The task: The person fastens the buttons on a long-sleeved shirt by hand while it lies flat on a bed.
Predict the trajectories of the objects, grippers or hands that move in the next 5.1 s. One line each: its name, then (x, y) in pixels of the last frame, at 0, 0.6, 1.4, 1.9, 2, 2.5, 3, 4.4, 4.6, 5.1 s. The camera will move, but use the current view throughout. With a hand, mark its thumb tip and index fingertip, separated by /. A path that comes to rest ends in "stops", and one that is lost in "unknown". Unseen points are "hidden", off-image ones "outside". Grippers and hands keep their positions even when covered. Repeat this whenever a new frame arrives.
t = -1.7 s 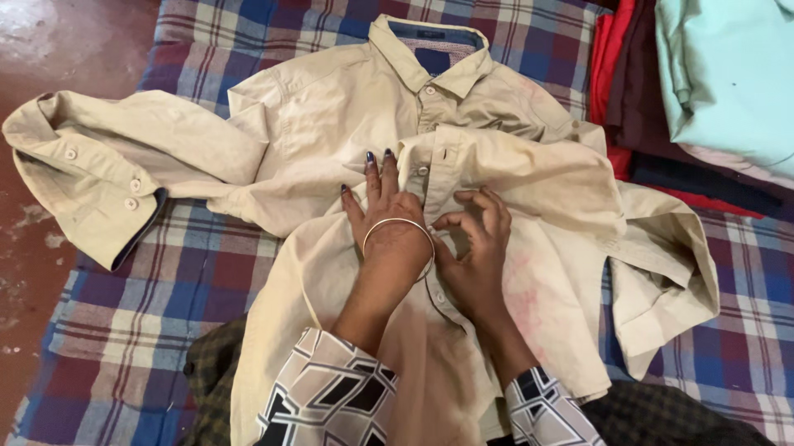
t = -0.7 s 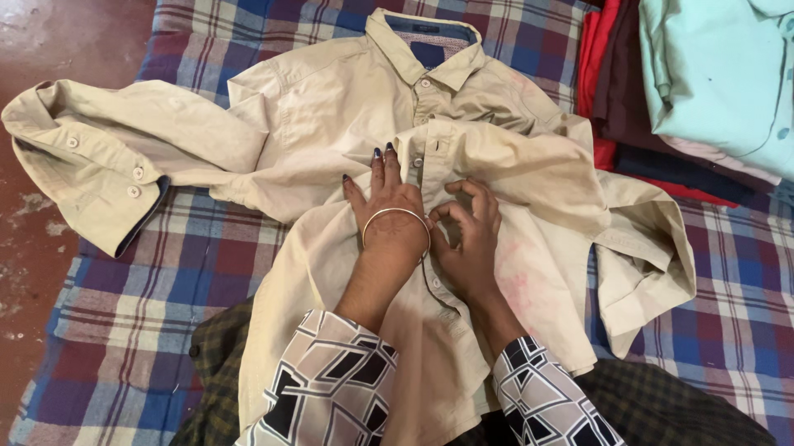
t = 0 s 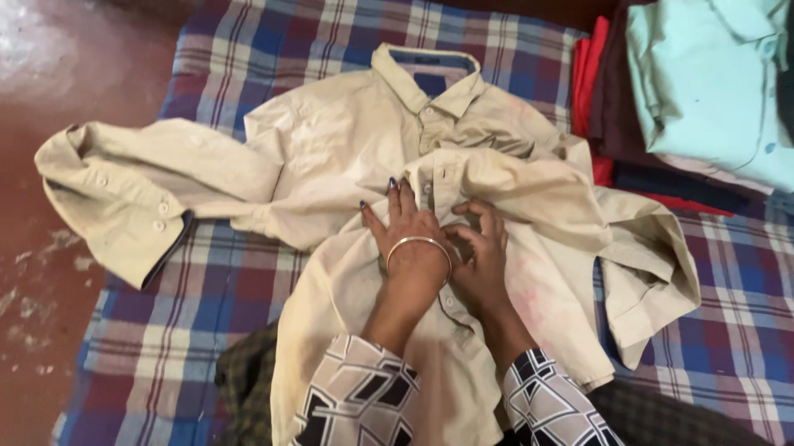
beige long-sleeved shirt: (428, 223) (442, 217) (435, 221) (421, 238) (416, 237) (409, 226) (420, 240) (420, 232) (426, 230) (445, 230)
left hand: (444, 245)/(422, 221) (434, 240)/(422, 222) (430, 246)/(415, 219) (429, 303)/(408, 276) (415, 298)/(401, 259) (407, 299)/(390, 244) (419, 290)/(405, 254) (412, 285)/(411, 286) (434, 285)/(438, 276) (470, 267)/(467, 256)
right hand: (435, 245)/(442, 237) (441, 238)/(461, 203) (439, 244)/(455, 213) (440, 274)/(444, 236) (436, 302)/(424, 235) (443, 331)/(418, 239) (458, 331)/(459, 259) (455, 327)/(440, 289) (456, 291)/(457, 281) (481, 273)/(489, 264)

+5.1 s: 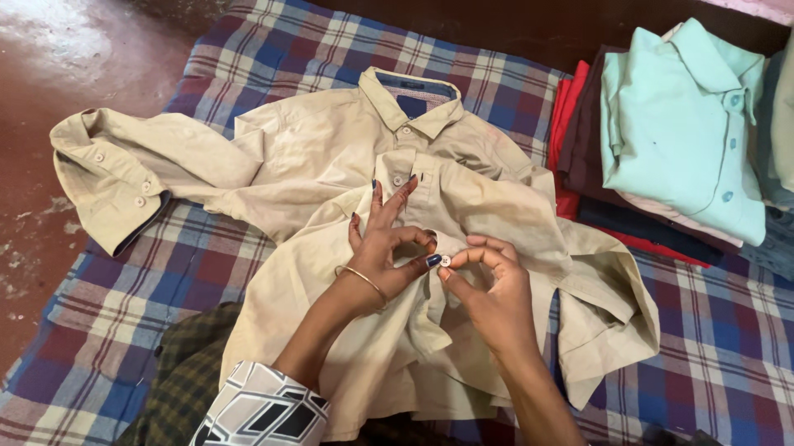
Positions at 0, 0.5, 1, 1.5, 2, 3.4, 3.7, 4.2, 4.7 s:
beige long-sleeved shirt: (412, 229) (416, 228) (415, 231) (413, 228) (415, 229) (431, 242) (446, 258) outside (414, 303)
left hand: (432, 268)/(431, 257) (435, 275)/(429, 265) (432, 273)/(428, 264) (429, 267)/(426, 259) (425, 257)/(424, 248) (405, 401)/(417, 333) (378, 353)/(416, 325) outside (410, 338)/(398, 306)
right hand: (441, 273)/(450, 267) (449, 271)/(455, 269) (445, 277)/(448, 269) (445, 276)/(452, 260) (431, 287)/(440, 249) (515, 422)/(479, 325) (609, 368)/(565, 338) outside (422, 381)/(432, 363)

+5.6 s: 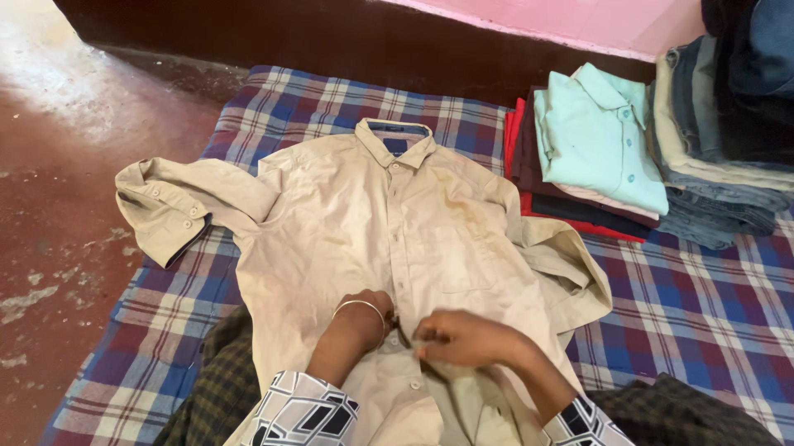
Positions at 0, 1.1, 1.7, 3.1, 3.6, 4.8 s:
beige long-sleeved shirt: (399, 282) (398, 270) (396, 261) stops
left hand: (392, 326)/(383, 321) (383, 299)/(378, 293) (394, 305)/(380, 288) (402, 293)/(398, 290) (400, 282)/(396, 285) (395, 285)/(395, 279)
right hand: (420, 355)/(416, 342) (432, 300)/(432, 285) (425, 295)/(420, 282) (412, 284)/(409, 288) (405, 289)/(407, 286) (410, 286)/(408, 278)

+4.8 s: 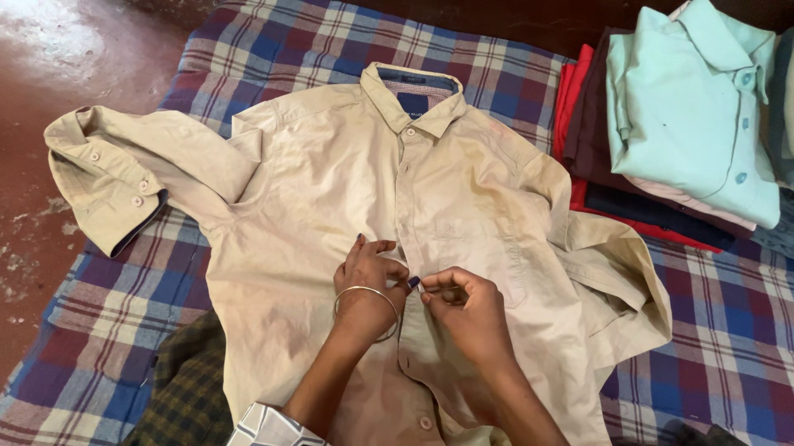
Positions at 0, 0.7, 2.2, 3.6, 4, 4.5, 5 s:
beige long-sleeved shirt: (409, 258) (407, 257) (414, 259) (407, 243) stops
left hand: (406, 287)/(405, 281) (401, 290)/(406, 284) (395, 312)/(388, 309) (401, 251)/(398, 249) (401, 255)/(404, 245) (404, 241)/(401, 241) (399, 233)/(398, 233)
right hand: (425, 295)/(423, 284) (430, 294)/(429, 285) (443, 322)/(446, 269) (412, 281)/(413, 242) (411, 278)/(414, 249) (409, 282)/(414, 243) (414, 277)/(414, 242)

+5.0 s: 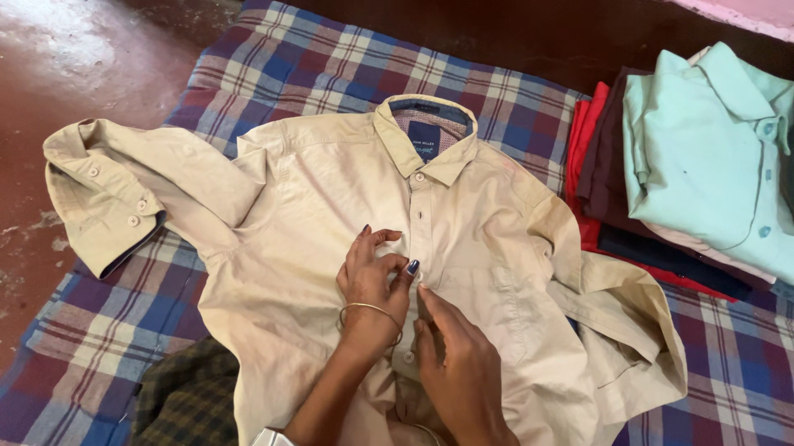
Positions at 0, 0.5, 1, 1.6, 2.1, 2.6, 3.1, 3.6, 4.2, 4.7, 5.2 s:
beige long-sleeved shirt: (416, 285) (416, 284) (418, 278) (410, 268) stops
left hand: (410, 274)/(408, 273) (410, 278)/(411, 275) (417, 277)/(414, 276) (392, 286)/(417, 263) (406, 233)/(403, 219) (413, 230)/(406, 230) (417, 226)/(410, 226) (416, 225)/(410, 226) (417, 223)/(411, 221) (413, 222)/(410, 223) (416, 217)/(409, 222)
right hand: (424, 326)/(426, 289) (428, 325)/(436, 282) (415, 334)/(427, 280) (422, 232)/(436, 229) (427, 233)/(433, 226) (430, 234)/(432, 229) (427, 233)/(429, 226) (430, 229)/(428, 222) (420, 231)/(429, 224) stops

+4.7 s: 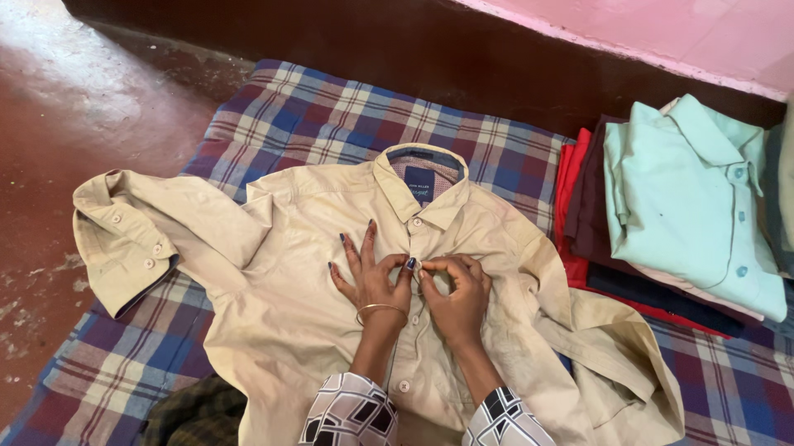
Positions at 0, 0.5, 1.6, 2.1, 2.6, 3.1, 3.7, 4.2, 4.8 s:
beige long-sleeved shirt: (414, 310) (414, 310) (414, 309) (415, 310) (416, 307) (418, 344) (434, 341) (432, 337) (413, 347)
left hand: (414, 267)/(411, 267) (416, 262)/(410, 266) (411, 265)/(410, 267) (407, 259)/(388, 233) (405, 257)/(407, 243) (376, 337)/(375, 312) (337, 296)/(340, 293) (415, 316)/(406, 288) (406, 339)/(416, 321)
right hand: (421, 275)/(426, 269) (420, 275)/(426, 268) (421, 274)/(424, 267) (425, 280)/(417, 262) (425, 277)/(417, 261) (478, 364)/(478, 329) (588, 325)/(594, 333) (507, 349)/(568, 316) outside/(400, 439)

